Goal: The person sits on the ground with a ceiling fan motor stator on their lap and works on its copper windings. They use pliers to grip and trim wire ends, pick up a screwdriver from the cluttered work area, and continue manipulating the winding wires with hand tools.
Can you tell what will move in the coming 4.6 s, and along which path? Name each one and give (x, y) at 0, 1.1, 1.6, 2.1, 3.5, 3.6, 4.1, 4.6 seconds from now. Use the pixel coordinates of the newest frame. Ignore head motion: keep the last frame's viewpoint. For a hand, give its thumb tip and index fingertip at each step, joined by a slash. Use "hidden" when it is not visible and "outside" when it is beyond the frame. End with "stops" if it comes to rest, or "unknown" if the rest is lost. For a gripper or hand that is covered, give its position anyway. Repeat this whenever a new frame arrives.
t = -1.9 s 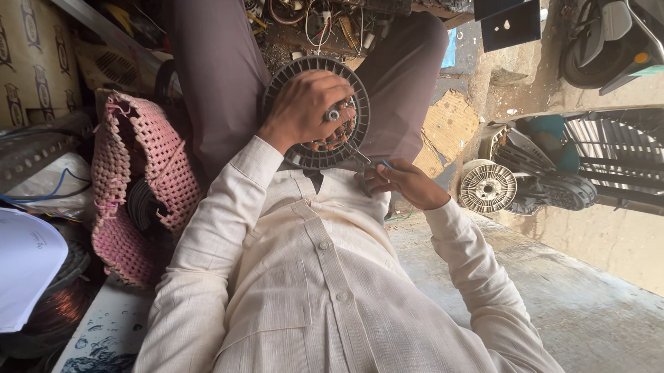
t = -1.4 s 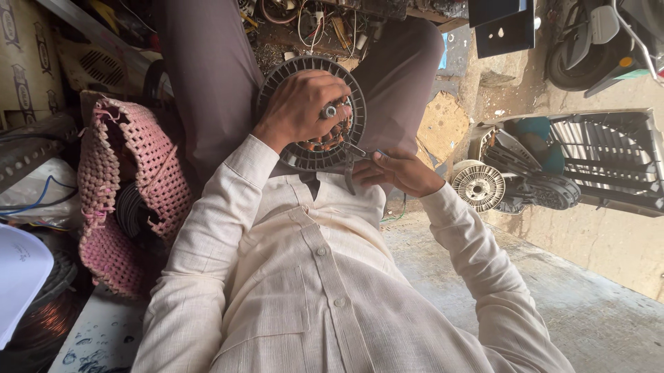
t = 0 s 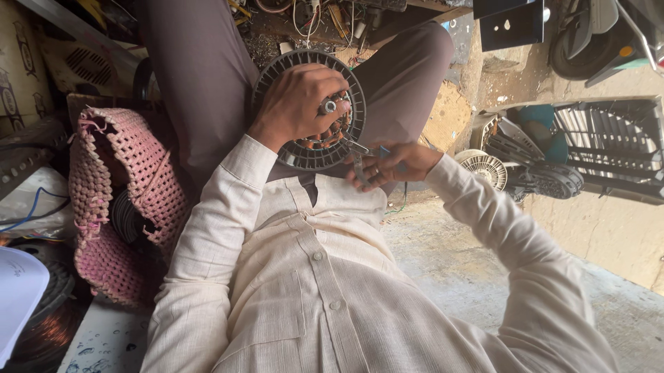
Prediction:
blue-handled metal pliers: (362, 152) (360, 144) (360, 148) (357, 152) (360, 159) (360, 159) (357, 165) (359, 165)
left hand: (346, 104)/(342, 90) (343, 89)/(339, 80) (340, 92)/(340, 80) (337, 99)/(339, 83) (333, 108)/(340, 92) (332, 111)/(340, 93) (331, 113)/(340, 94) (333, 108)/(340, 91)
right hand: (381, 164)/(348, 159) (372, 175)/(357, 167) (362, 173)/(352, 170) (361, 176)/(349, 176) (366, 187)/(357, 179) (366, 187)/(353, 177) (349, 191)/(358, 186) (352, 176)/(363, 160)

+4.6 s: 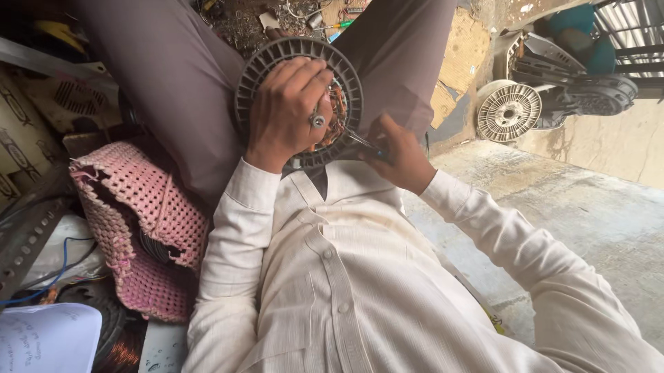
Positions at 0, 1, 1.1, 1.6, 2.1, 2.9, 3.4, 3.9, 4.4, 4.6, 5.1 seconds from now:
fan motor stator with copper windings: (307, 112) (312, 100) (310, 100) (309, 100) (305, 104) (304, 106) (308, 105) (313, 103) (310, 92) stops
blue-handled metal pliers: (368, 145) (366, 128) (366, 128) (364, 124) (370, 126) (363, 131) (364, 134) (359, 127) (399, 110) (378, 120) (369, 123)
left hand: (324, 94)/(327, 72) (327, 88)/(330, 63) (325, 86)/(329, 59) (325, 85)/(329, 59) (320, 88)/(324, 63) (317, 94)/(320, 61) (321, 91)/(325, 60) (325, 94)/(329, 63) (321, 69)/(309, 38) (328, 69)/(314, 36) (328, 75)/(331, 56)
right hand: (363, 158)/(371, 138) (373, 138)/(377, 132) (376, 136)/(380, 132) (373, 133)/(375, 126) (388, 147)/(352, 128) (357, 157)/(361, 146) (356, 147)/(362, 128) (374, 122)/(366, 140) (410, 115)/(413, 120) (385, 125)/(394, 128) (373, 124)/(382, 130)

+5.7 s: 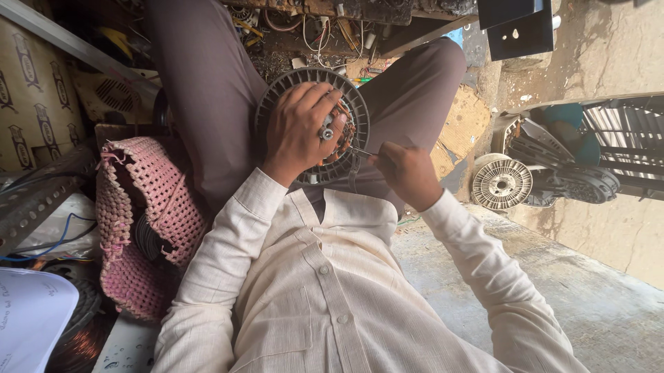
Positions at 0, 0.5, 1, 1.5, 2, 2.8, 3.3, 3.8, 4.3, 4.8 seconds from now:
fan motor stator with copper windings: (317, 128) (321, 129) (320, 129) (318, 131) (318, 132) (318, 138) (318, 141) stops
blue-handled metal pliers: (371, 155) (368, 155) (369, 158) (369, 157) (373, 157) (373, 166) (368, 170) stops
left hand: (339, 115)/(337, 94) (341, 112)/(339, 92) (339, 112)/(338, 92) (339, 117)/(337, 95) (338, 119)/(338, 96) (334, 126)/(339, 103) (332, 126)/(337, 103) (334, 129)/(336, 107) stops
right hand: (370, 159)/(385, 162) (382, 169)/(365, 155) (398, 181)/(358, 159) (396, 166)/(361, 158) (387, 172)/(371, 168) (379, 197)/(367, 185) (361, 195)/(367, 195) (373, 189)/(355, 188) (366, 200)/(363, 191) (353, 195)/(365, 189)

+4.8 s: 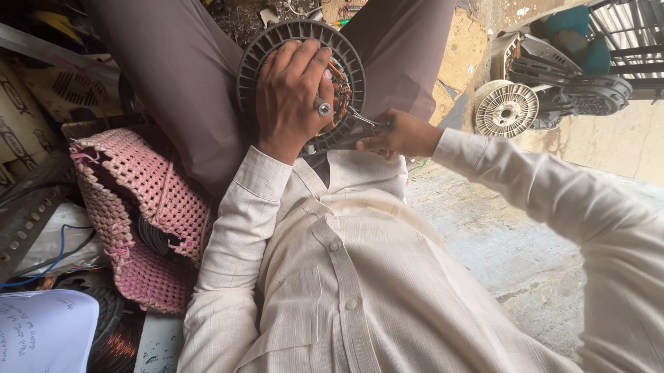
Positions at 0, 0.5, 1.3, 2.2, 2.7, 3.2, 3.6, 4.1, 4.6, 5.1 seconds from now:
fan motor stator with copper windings: (311, 96) (312, 99) (310, 95) (310, 98) (310, 101) (311, 100) (313, 92) (318, 76) (317, 68) (315, 67)
blue-handled metal pliers: (370, 122) (362, 130) (373, 121) (368, 121) (364, 128) (360, 135) (361, 132) (372, 115) (369, 104) (369, 102)
left hand: (325, 74)/(325, 50) (325, 80)/(330, 53) (327, 74)/(325, 51) (327, 75)/(322, 53) (327, 79)/(323, 56) (327, 77)/(324, 58) (329, 71)/(324, 51) (330, 58)/(326, 34) stops
right hand: (361, 147)/(372, 139) (352, 153)/(362, 148) (383, 131)/(367, 137) (363, 150)/(369, 148) (349, 155)/(356, 140) (343, 156)/(354, 145) (347, 151)/(364, 138) (373, 124)/(379, 126) (373, 108)/(374, 106) (371, 106)/(373, 100)

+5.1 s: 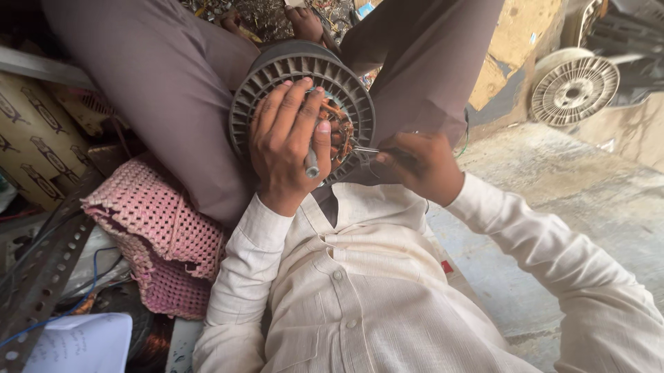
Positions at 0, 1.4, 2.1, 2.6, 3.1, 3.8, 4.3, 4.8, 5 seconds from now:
fan motor stator with copper windings: (308, 133) (302, 141) (305, 142) (309, 154) (310, 152) (308, 141) (309, 140) (306, 146) (305, 146)
blue-handled metal pliers: (377, 152) (383, 147) (372, 149) (373, 153) (366, 167) (389, 169) (379, 164) (375, 158) (373, 162)
left hand: (322, 120)/(318, 88) (317, 121)/(316, 90) (316, 120)/(315, 91) (323, 134)/(320, 105) (323, 132)/(319, 102) (340, 121)/(295, 84) (349, 129)/(327, 87) (339, 130)/(326, 95) (337, 130)/(322, 102)
right hand: (378, 157)/(382, 150) (395, 186)/(378, 162) (362, 165)/(375, 155) (373, 162)/(378, 162) (375, 161)/(354, 177) (396, 178)/(388, 168) (392, 172)/(381, 164) (385, 161)/(377, 157) (379, 166)/(382, 165)

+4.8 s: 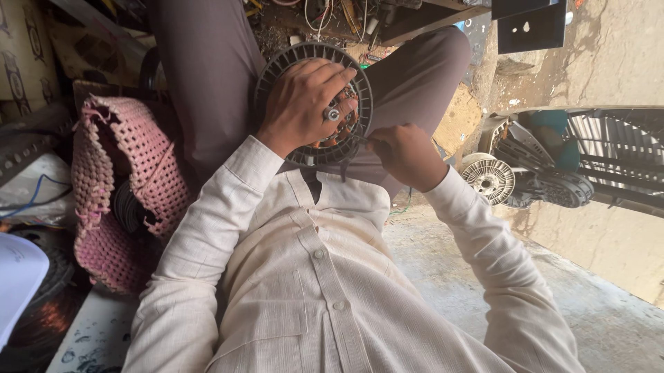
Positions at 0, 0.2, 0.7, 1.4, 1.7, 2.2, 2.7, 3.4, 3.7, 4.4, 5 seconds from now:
fan motor stator with copper windings: (322, 108) (320, 109) (321, 109) (320, 114) (318, 117) (316, 121) (313, 114) (326, 114) (323, 115) (320, 114) (318, 111)
blue-handled metal pliers: (366, 142) (365, 143) (366, 146) (362, 147) (370, 152) (366, 154) (358, 153) (375, 152) (377, 151) (367, 153) (362, 146)
left hand: (353, 100)/(351, 71) (350, 100)/(344, 77) (351, 99)/(345, 77) (348, 105)/(344, 83) (348, 106)/(345, 85) (343, 108)/(342, 86) (339, 99)/(334, 76) (350, 102)/(349, 79) (348, 104)/(346, 80) (345, 100)/(344, 79) (341, 98)/(340, 75)
right hand: (374, 144)/(367, 143) (370, 146)/(371, 148) (374, 144)/(376, 146) (366, 154)/(369, 151) (376, 176)/(364, 149) (367, 183)/(365, 172) (351, 161)/(362, 159) (384, 159)/(380, 157) (386, 157)/(382, 162) (373, 157)/(371, 157) (366, 155)/(368, 148)

